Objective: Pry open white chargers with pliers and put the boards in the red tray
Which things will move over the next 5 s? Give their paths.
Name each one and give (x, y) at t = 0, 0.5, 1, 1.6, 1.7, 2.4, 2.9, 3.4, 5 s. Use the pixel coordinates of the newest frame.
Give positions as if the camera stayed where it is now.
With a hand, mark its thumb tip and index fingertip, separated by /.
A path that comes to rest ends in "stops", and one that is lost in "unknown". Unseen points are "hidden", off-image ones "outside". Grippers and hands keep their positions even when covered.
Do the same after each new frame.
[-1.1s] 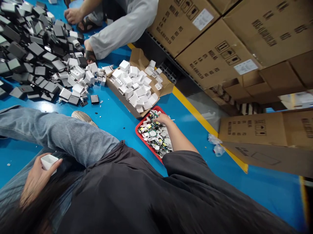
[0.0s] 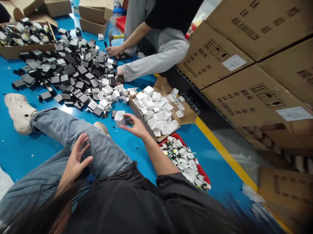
green-handled pliers: (128, 121) (114, 111) (105, 105) (96, 151) (96, 151) (100, 164) (95, 163) (92, 164) (127, 207)
white charger casing: hidden hidden (103, 108) (87, 153) (86, 156) (83, 162) (73, 171) (75, 169) hidden
circuit board with white plug: hidden hidden hidden hidden hidden (89, 154) (80, 158) (78, 157) hidden
left hand: (93, 155)/(83, 135) (90, 152)/(88, 139) (89, 155)/(89, 144) (91, 158)/(87, 144) (90, 158)/(87, 147) (92, 164)/(82, 153) (86, 169)/(72, 160) (83, 171)/(71, 161) unknown

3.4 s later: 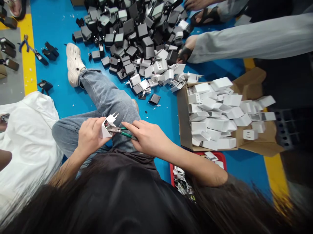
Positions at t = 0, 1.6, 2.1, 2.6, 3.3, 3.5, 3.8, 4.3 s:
green-handled pliers: (121, 131) (146, 182) (195, 122) (135, 138) (134, 118) (132, 121) (135, 123) (144, 137)
white charger casing: (107, 129) hidden hidden (111, 125) (115, 140) (115, 142) (112, 143) (106, 137)
circuit board with white plug: (112, 120) hidden hidden (116, 115) (121, 128) (121, 130) (120, 131) (111, 126)
right hand: (132, 138)/(123, 124) (168, 175)/(158, 170) (194, 130)/(181, 120) (139, 151)/(125, 136) (128, 134)/(122, 118) (129, 139)/(119, 123) (133, 143)/(122, 135) (138, 151)/(128, 136)

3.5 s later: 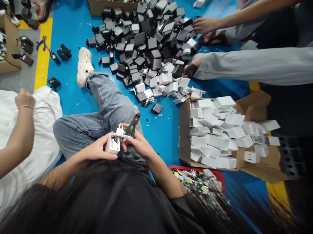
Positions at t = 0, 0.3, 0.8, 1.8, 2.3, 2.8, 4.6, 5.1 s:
green-handled pliers: (133, 126) (135, 128) (142, 143) (119, 135) (119, 135) (115, 133) (265, 138) (282, 191)
white charger casing: (113, 144) (110, 145) (105, 138) (102, 134) (102, 132) (98, 130) (109, 147) (105, 138)
circuit board with white plug: (120, 133) (119, 133) (112, 128) (110, 126) (110, 126) (105, 123) hidden hidden
left hand: (116, 157)/(120, 140) (113, 159)/(119, 141) (110, 143)/(107, 127) (104, 136)/(103, 124) (104, 136)/(103, 124) (102, 132)/(97, 123) (113, 150)/(110, 141) (111, 142)/(106, 131)
right hand: (127, 143)/(120, 126) (130, 148)/(121, 138) (135, 156)/(126, 140) (134, 139)/(121, 124) (133, 138)/(123, 126) (131, 136)/(118, 122) (255, 145)/(255, 141) (273, 198)/(273, 187)

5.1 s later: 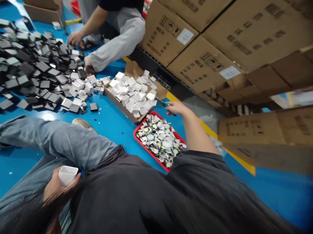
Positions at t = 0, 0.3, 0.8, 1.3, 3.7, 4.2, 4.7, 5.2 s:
green-handled pliers: (164, 104) (175, 122) (177, 118) (164, 105) hidden hidden (84, 120) (66, 150)
white charger casing: (67, 175) (70, 172) (74, 165) (72, 168) hidden hidden hidden hidden
white charger with loose plug: hidden hidden hidden hidden hidden (80, 110) (78, 131) (52, 180)
right hand: (165, 110)/(162, 105) (179, 130)/(177, 125) (177, 122)/(176, 117) (160, 107)/(160, 103) (82, 109)/(78, 104) (80, 112)/(78, 105) (79, 134)/(77, 122) (66, 166)/(61, 157)

